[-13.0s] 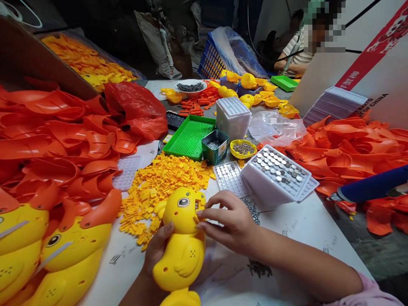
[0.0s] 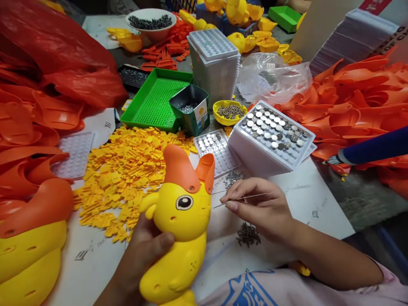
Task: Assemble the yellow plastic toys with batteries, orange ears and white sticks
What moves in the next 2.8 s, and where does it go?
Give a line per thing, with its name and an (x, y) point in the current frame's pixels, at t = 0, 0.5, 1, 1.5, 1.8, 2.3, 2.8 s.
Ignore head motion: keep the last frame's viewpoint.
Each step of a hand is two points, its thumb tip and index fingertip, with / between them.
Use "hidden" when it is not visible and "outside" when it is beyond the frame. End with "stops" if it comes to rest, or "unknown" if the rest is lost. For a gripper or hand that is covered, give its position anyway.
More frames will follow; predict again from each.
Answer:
yellow duck toy body: (178, 240) (182, 247) (181, 246) (178, 245) (183, 251) (187, 254) (193, 243)
orange lower beak piece: (207, 172) (211, 176) (209, 176) (207, 174) (212, 177) (212, 179) (217, 164)
orange upper beak piece: (180, 168) (187, 172) (185, 173) (181, 172) (186, 174) (189, 177) (190, 169)
white plastic stick: (242, 199) (260, 232) (238, 213) (234, 250) (196, 263) (177, 260) (193, 264)
small yellow battery cover: (205, 207) (210, 214) (207, 214) (205, 209) (211, 213) hidden hidden
left hand: (180, 233)/(171, 205) (188, 233)/(174, 207) (187, 236)/(174, 210) (180, 232)/(174, 208) (185, 244)/(184, 198) (181, 257)/(195, 209) (197, 303)/(188, 238)
right hand: (225, 202)/(234, 205) (219, 217)/(227, 224) (217, 204)/(223, 221) (216, 217)/(216, 199) (210, 229)/(228, 169) (196, 229)/(212, 168) (210, 222)/(221, 171)

